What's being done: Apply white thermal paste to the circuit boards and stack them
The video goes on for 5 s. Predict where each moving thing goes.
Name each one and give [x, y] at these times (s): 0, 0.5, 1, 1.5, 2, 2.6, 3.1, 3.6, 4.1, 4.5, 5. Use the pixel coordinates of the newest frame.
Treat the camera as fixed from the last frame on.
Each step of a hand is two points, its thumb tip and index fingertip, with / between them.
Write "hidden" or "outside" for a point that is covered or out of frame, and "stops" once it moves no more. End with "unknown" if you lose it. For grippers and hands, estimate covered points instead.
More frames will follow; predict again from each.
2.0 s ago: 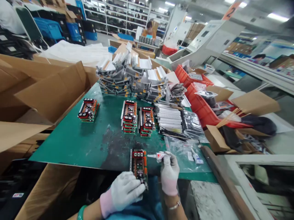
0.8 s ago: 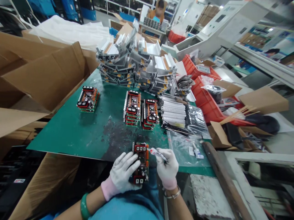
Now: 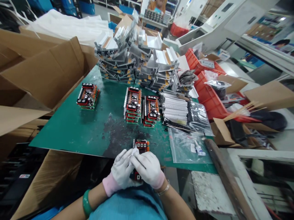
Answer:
thermal paste tube: [136, 152] [159, 165] [153, 174] [156, 184] [142, 197] [155, 191] [166, 147] [165, 150] [166, 152] [165, 158] [165, 163]
left hand: [143, 179]/[139, 155] [143, 181]/[141, 159] [144, 180]/[141, 159] [144, 181]/[141, 159] [144, 181]/[142, 159] [145, 183]/[142, 161] [143, 180]/[137, 174] stops
right hand: [135, 166]/[127, 160] [160, 165]/[159, 165] [153, 174]/[150, 174] [158, 186]/[155, 184] [143, 209]/[138, 203] [156, 193]/[152, 197] [167, 147]/[167, 146] [165, 150]/[165, 149] [166, 152]/[166, 151] [166, 157]/[165, 156] [165, 163]/[164, 163]

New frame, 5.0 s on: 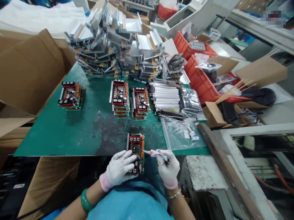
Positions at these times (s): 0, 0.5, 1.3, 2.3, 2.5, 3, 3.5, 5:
thermal paste tube: [158, 154] [158, 156] [158, 162] [164, 146] [161, 144] [162, 141] [157, 140] [149, 149]
red and green circuit board: [136, 153] [136, 153] [136, 153] [139, 95] stops
red and green circuit board: [71, 94] [71, 94] [71, 94] [71, 94] [69, 95] [79, 117] [135, 151] [137, 153]
left hand: [139, 172]/[133, 168] [139, 173]/[133, 168] [139, 175]/[134, 167] [124, 108]/[113, 91] [81, 103]/[65, 92] [84, 133]/[82, 126] [136, 173]/[138, 166] [139, 173]/[135, 153]
right hand: [158, 154]/[157, 154] [159, 156]/[157, 156] [161, 162]/[160, 162] [164, 146]/[166, 144] [161, 144]/[163, 142] [165, 141]/[164, 138] [160, 136]/[157, 137] [149, 147]/[148, 148]

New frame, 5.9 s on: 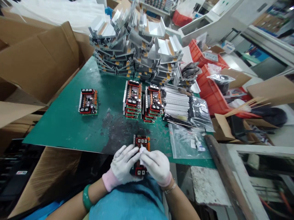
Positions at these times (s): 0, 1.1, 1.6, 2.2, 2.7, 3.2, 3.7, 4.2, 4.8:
thermal paste tube: [143, 152] [158, 179] [140, 194] [166, 179] [167, 142] [166, 144] [165, 147] [165, 151] [165, 158]
left hand: [144, 174]/[140, 153] [144, 176]/[141, 154] [145, 175]/[142, 154] [144, 177]/[142, 160] [144, 176]/[137, 170] stops
right hand: [145, 160]/[138, 158] [160, 179]/[157, 178] [142, 207]/[136, 199] [166, 177]/[164, 178] [167, 141]/[166, 141] [165, 144]/[165, 143] [165, 147]/[164, 146] [165, 150]/[165, 149] [166, 157]/[164, 158]

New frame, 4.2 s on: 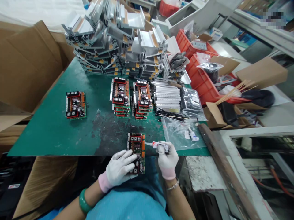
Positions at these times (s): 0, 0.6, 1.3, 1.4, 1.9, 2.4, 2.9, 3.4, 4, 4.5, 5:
thermal paste tube: [159, 146] [159, 153] [159, 156] [159, 157] [157, 161] [166, 148] [156, 139] [154, 139] [160, 136] [159, 138] [151, 136]
red and green circuit board: [136, 153] [137, 153] [137, 153] [137, 153] [137, 153] [125, 137] [114, 85] [116, 84] stops
red and green circuit board: [75, 105] [75, 105] [75, 105] [75, 105] [75, 105] [75, 105] [75, 105] [71, 107] [118, 141] [139, 150] [140, 151]
left hand: [138, 172]/[133, 168] [138, 173]/[133, 168] [138, 173]/[133, 168] [138, 173]/[133, 168] [139, 173]/[134, 167] [128, 157]/[124, 155] [116, 103]/[112, 92] [84, 115]/[69, 107] [120, 162]/[122, 153] [141, 172]/[141, 160] [141, 169]/[138, 152]
right hand: [159, 145]/[158, 144] [159, 152]/[158, 153] [159, 155]/[158, 156] [159, 155]/[158, 156] [158, 161]/[157, 161] [167, 145]/[167, 146] [156, 137]/[155, 136] [154, 137]/[153, 136] [166, 135]/[161, 132] [160, 136]/[158, 134] [150, 135]/[147, 134]

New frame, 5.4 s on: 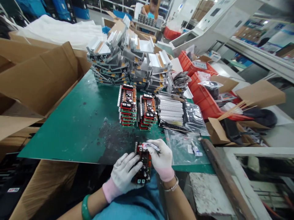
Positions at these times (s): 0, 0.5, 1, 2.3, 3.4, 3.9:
thermal paste tube: [151, 147] [160, 153] [146, 162] [153, 177] [143, 201] [145, 199]
right hand: [149, 144]/[146, 144] [161, 150]/[159, 150] [148, 165]/[142, 163] [153, 175]/[150, 175] [142, 208]/[138, 204] [147, 208]/[140, 203]

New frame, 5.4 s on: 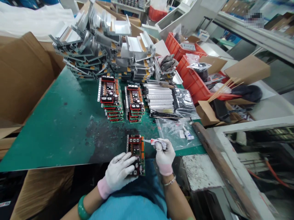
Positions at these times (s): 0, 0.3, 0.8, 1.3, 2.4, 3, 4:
thermal paste tube: [158, 143] [159, 143] [158, 150] [158, 154] [158, 161] [151, 170] [177, 153]
red and green circuit board: [136, 155] [136, 155] [136, 155] [136, 155] [136, 155] [136, 156] [131, 89]
left hand: [137, 174]/[134, 169] [136, 174]/[134, 169] [137, 174]/[134, 169] [137, 174]/[134, 168] [137, 174]/[134, 168] [136, 174]/[134, 167] [132, 106]/[135, 94]
right hand: [156, 141]/[156, 142] [157, 143]/[157, 143] [156, 149]/[156, 149] [158, 152]/[156, 153] [158, 159]/[156, 160] [155, 171]/[148, 171] [181, 153]/[181, 148]

